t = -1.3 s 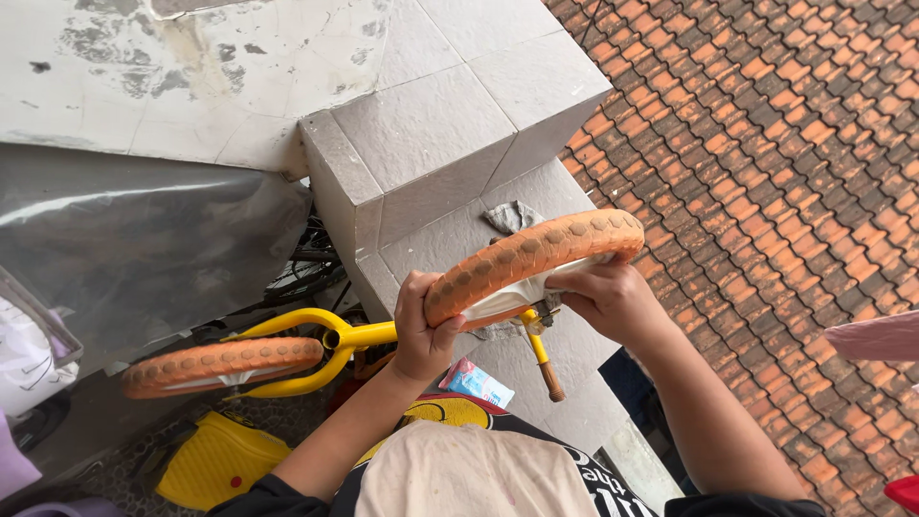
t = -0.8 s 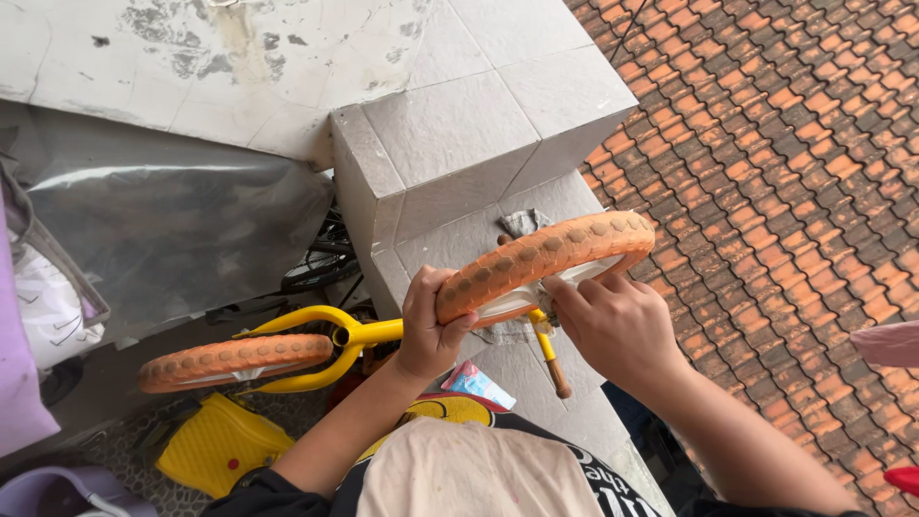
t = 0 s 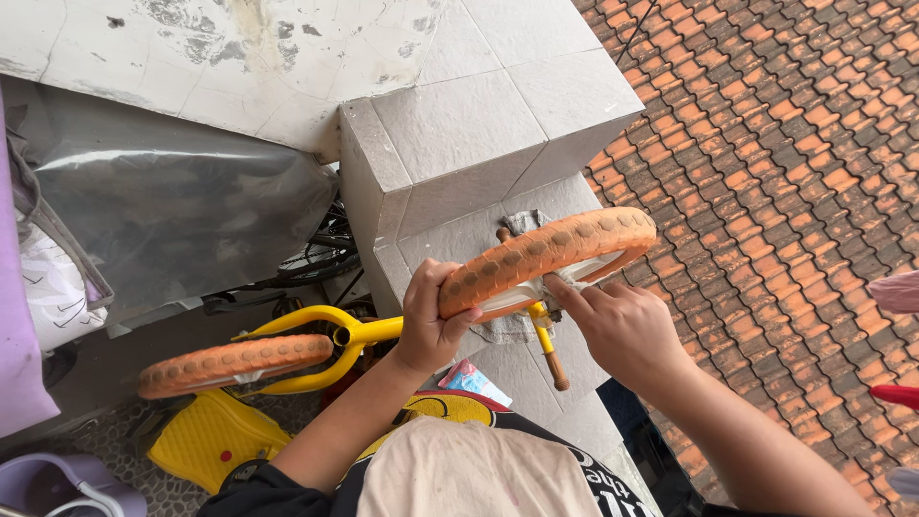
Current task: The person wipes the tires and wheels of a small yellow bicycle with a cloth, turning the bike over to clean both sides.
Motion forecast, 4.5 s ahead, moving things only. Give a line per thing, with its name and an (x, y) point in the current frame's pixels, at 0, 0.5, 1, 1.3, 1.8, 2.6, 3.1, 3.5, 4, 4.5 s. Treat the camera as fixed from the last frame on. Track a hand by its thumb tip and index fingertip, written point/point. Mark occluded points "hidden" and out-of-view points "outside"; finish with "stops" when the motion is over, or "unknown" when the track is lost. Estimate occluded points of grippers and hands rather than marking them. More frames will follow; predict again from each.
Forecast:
crumpled white wiping cloth: (561, 280) (590, 300) (558, 287) (550, 298) (579, 311) (558, 280) (498, 325) (504, 278) (494, 284) (506, 294)
left hand: (482, 311)/(462, 273) (486, 310)/(463, 270) (484, 313)/(465, 273) (490, 315)/(469, 274) (487, 302)/(464, 272) (468, 299)/(447, 267) (470, 296)/(446, 266) (469, 297)/(445, 265) stops
right hand: (583, 306)/(553, 274) (600, 310)/(593, 289) (557, 310)/(548, 288) (556, 311)/(551, 300) (584, 326)/(592, 310) (565, 290)/(562, 270) (507, 340)/(496, 338) (518, 310)/(508, 277) (461, 324)/(495, 275) (463, 336)/(518, 297)

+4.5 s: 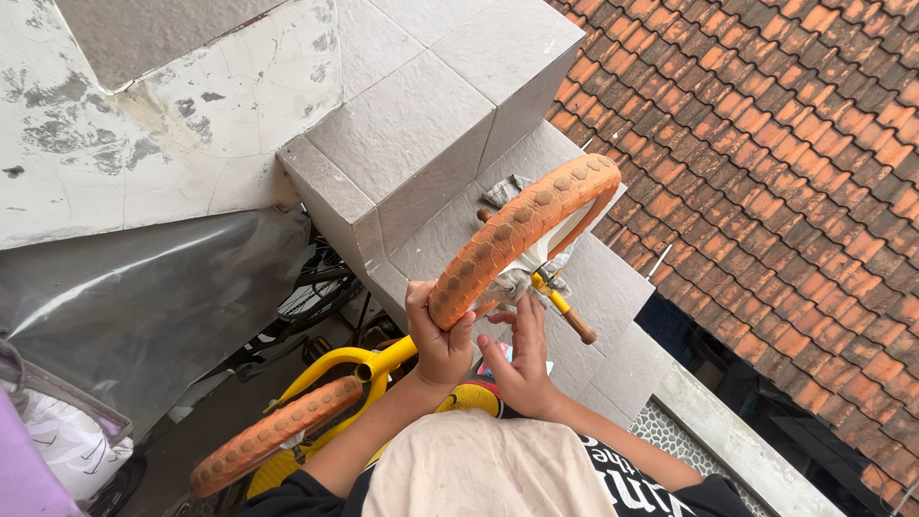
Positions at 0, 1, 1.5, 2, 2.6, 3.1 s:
crumpled white wiping cloth: (508, 286) (505, 294) (510, 299) (518, 282) (595, 243) (588, 252)
right hand: (482, 340)/(521, 285) (506, 369)/(503, 273) (524, 369)/(522, 289) (511, 306)/(526, 268) (581, 231)/(591, 240) (588, 240)/(601, 240)

